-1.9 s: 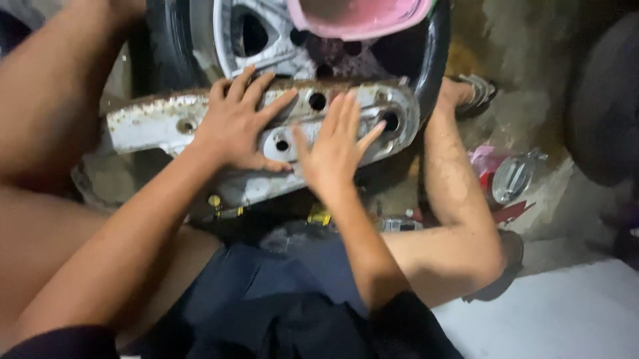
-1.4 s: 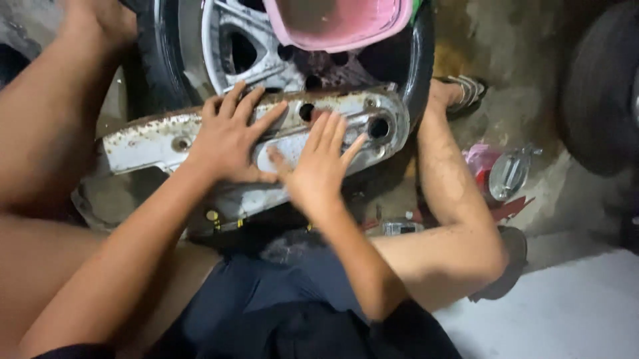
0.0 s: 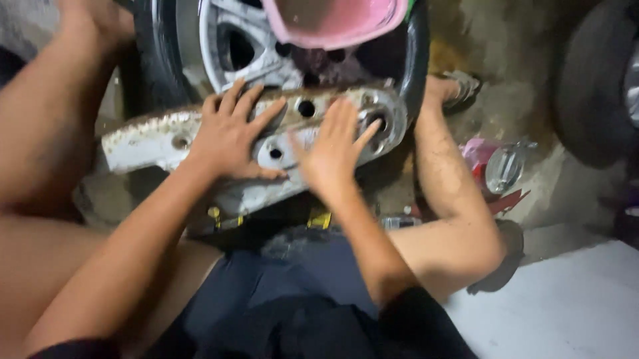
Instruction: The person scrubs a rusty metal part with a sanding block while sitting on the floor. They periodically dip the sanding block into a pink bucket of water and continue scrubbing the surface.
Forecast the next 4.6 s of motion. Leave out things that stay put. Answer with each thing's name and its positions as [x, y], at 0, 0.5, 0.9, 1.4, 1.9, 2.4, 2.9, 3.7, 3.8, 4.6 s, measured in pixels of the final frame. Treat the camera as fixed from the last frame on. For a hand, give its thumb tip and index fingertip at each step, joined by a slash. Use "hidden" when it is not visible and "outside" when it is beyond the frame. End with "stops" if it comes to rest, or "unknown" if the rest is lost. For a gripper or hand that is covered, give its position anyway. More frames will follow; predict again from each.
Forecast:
right hand: [287, 134]/[339, 102] [259, 174]/[307, 129] [270, 162]/[317, 116] [274, 152]/[327, 113] [269, 154]/[327, 113] [272, 150]/[327, 112] [285, 142]/[332, 107] [279, 149]/[331, 110] [273, 149]/[322, 111] [272, 150]/[312, 113]

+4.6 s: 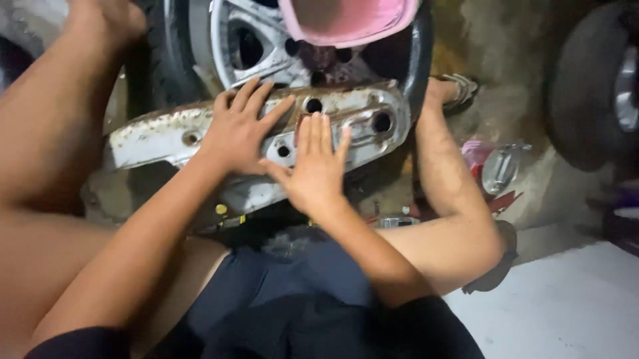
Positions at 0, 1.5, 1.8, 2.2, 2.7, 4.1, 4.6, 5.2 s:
rusty white metal cover: [260, 151] [258, 151] [261, 151] [257, 152] [250, 161] [303, 118] [311, 127] [311, 127]
small reddish-brown sanding block: [302, 126] [310, 151] [366, 138] [391, 115] [393, 116] hidden hidden hidden
left hand: [284, 171]/[292, 99] [289, 176]/[293, 98] [290, 175]/[293, 98] [289, 177]/[280, 96] [212, 157]/[132, 112] [265, 103]/[261, 64] [315, 102]/[301, 92] [331, 98]/[305, 85]
right hand: [274, 151]/[313, 115] [300, 168]/[310, 143] [383, 137]/[368, 130] [409, 109]/[405, 99] [409, 106]/[403, 103] [369, 88]/[372, 69] [332, 139]/[355, 101] [306, 161]/[342, 121]

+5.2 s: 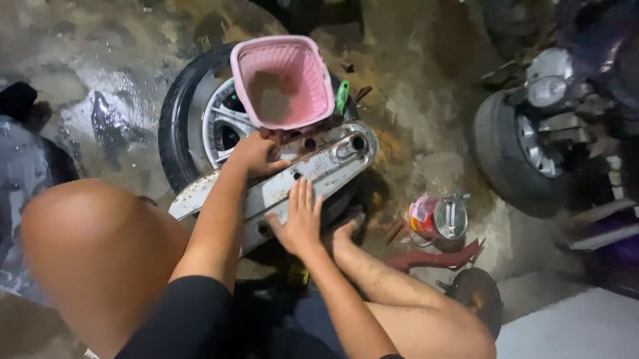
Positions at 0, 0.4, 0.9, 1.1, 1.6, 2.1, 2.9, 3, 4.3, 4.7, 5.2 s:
left hand: [291, 163]/[272, 156] [293, 163]/[286, 134] [288, 156]/[285, 137] [283, 154]/[284, 136] [289, 155]/[287, 135] [288, 152]/[286, 133] [284, 150]/[284, 136] [285, 150]/[283, 136] [283, 149]/[281, 136] [283, 151]/[280, 138] [282, 150]/[285, 132]
right hand: [273, 206]/[299, 177] [276, 199]/[301, 171] [289, 177]/[313, 149] [274, 188]/[298, 160] [290, 170]/[316, 149] [256, 195]/[284, 165] [244, 214]/[263, 183] [263, 194]/[287, 167] [252, 216]/[267, 181] [255, 219]/[265, 184] [271, 195]/[304, 170]

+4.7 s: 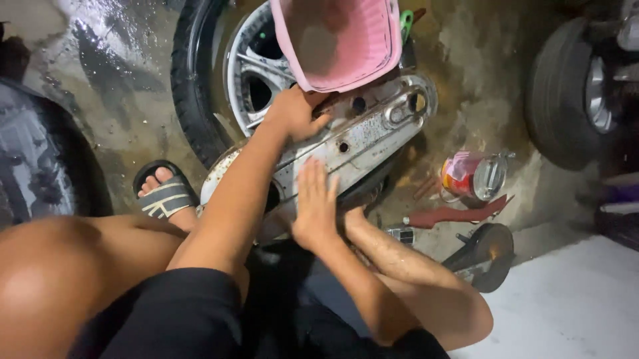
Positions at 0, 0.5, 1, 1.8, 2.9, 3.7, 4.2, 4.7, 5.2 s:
right hand: [299, 199]/[311, 160] [317, 172]/[354, 142] [335, 145]/[373, 126] [317, 162]/[362, 142] [312, 167]/[360, 149] [313, 169]/[359, 152] [361, 139]/[396, 131] [341, 150]/[383, 139] [307, 176]/[348, 152]

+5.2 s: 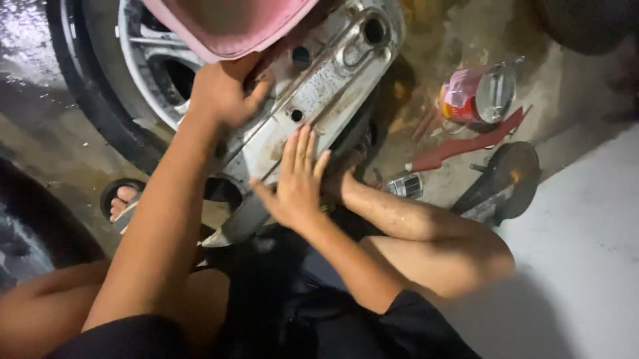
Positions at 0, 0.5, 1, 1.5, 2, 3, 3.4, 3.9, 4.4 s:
right hand: [260, 164]/[303, 122] [294, 116]/[336, 86] [263, 156]/[314, 113] [261, 187]/[288, 139] [297, 115]/[341, 86] [294, 122]/[338, 90] [295, 137]/[325, 107] [283, 133]/[322, 99] [257, 173]/[296, 132]

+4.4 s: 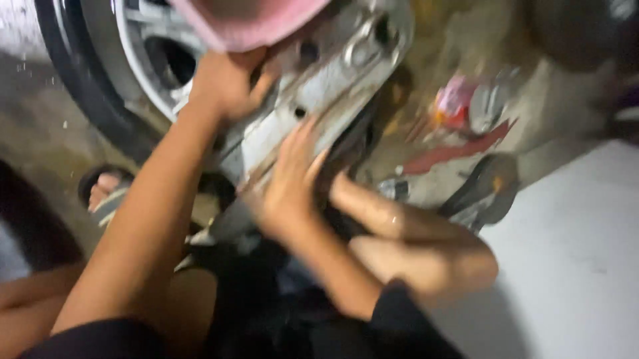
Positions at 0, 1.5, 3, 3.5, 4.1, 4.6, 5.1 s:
left hand: [273, 73]/[265, 57] [268, 76]/[263, 55] outside [341, 95]/[329, 97] [243, 3]/[241, 2] [285, 134]/[282, 128] [195, 123]/[186, 104]
right hand: [258, 168]/[299, 128] [254, 197]/[266, 159] [285, 167]/[308, 118] [262, 169]/[303, 121] [289, 193]/[286, 137] [251, 168]/[293, 129] [257, 180]/[287, 137]

